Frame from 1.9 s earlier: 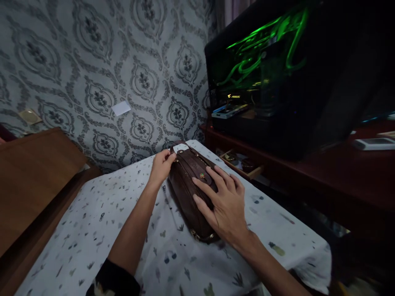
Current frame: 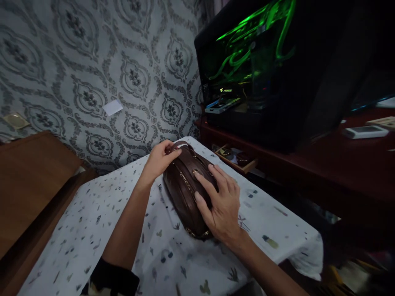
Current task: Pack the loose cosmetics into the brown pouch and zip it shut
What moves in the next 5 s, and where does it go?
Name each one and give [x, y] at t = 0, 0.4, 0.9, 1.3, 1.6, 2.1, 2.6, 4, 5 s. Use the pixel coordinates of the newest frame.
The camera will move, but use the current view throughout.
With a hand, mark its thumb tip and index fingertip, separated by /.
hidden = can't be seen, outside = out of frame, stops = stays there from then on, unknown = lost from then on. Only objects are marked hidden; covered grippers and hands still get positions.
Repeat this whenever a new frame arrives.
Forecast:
brown leather pouch: [192, 189] [190, 189] [191, 190] [194, 190] [194, 189] [196, 189] [193, 189] [196, 190] [201, 189]
left hand: [182, 150]/[177, 152] [174, 155]/[173, 160] [176, 157]/[176, 152] [195, 151]/[190, 148] [194, 149]/[189, 147] [197, 148]/[191, 149] [177, 159]/[175, 164] [200, 154]/[197, 159] [207, 168]/[207, 153]
right hand: [198, 190]/[195, 173] [196, 190]/[192, 176] [200, 193]/[197, 174] [205, 194]/[207, 174] [205, 194]/[204, 174] [205, 193]/[203, 176] [200, 196]/[202, 181] [214, 192]/[216, 176] [222, 187]/[223, 172]

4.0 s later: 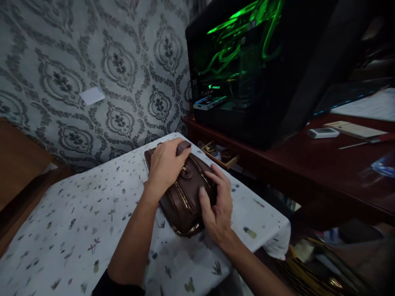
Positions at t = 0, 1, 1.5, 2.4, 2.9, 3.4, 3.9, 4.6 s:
brown leather pouch: [184, 186] [189, 186] [183, 176] [184, 174] [184, 177] [185, 177] [185, 175] [181, 184]
left hand: [188, 148]/[186, 154] [195, 164]/[196, 147] [210, 209]/[214, 201] [204, 206]/[211, 199] [203, 204]/[207, 200] [205, 204]/[208, 200] [204, 205]/[209, 199] [166, 167]/[156, 150]
right hand: [202, 188]/[204, 172] [209, 182]/[211, 167] [212, 177]/[209, 170] [214, 176]/[208, 169] [214, 186]/[210, 175] [218, 177]/[209, 169] [210, 195]/[211, 173] [194, 205]/[197, 189]

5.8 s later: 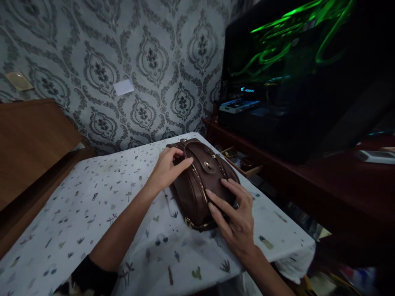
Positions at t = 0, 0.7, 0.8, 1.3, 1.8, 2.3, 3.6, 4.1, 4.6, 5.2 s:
brown leather pouch: [202, 182] [203, 182] [205, 181] [207, 182] [208, 182] [209, 181] [206, 183] [208, 184] [209, 183] [211, 184]
left hand: [190, 159]/[185, 157] [195, 157]/[191, 162] [199, 160]/[194, 163] [218, 149]/[212, 153] [221, 151]/[215, 155] [225, 152]/[216, 158] [201, 162]/[197, 168] [217, 158]/[215, 154] [224, 152]/[218, 157] [229, 158]/[226, 162]
right hand: [213, 201]/[206, 191] [209, 201]/[206, 191] [209, 202]/[207, 191] [219, 196]/[242, 175] [215, 194]/[237, 174] [220, 196]/[235, 173] [219, 195]/[235, 172] [221, 195]/[234, 172] stops

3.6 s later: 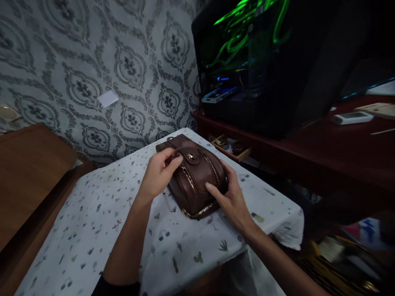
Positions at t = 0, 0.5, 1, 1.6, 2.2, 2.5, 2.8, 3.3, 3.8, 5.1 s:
left hand: [181, 156]/[180, 162] [195, 150]/[194, 147] [201, 143]/[197, 149] [205, 148]/[203, 152] [180, 158]/[177, 165] [181, 158]/[179, 165] [182, 159]/[180, 167] [191, 162]/[194, 155] [206, 153]/[206, 153] [186, 167]/[185, 175]
right hand: [206, 183]/[218, 159] [207, 183]/[218, 160] [210, 184]/[218, 160] [209, 184]/[219, 160] [209, 187]/[209, 185] [205, 187]/[209, 185] [205, 188]/[209, 185] [213, 186]/[211, 185] [213, 182]/[228, 167] [214, 189]/[205, 181]

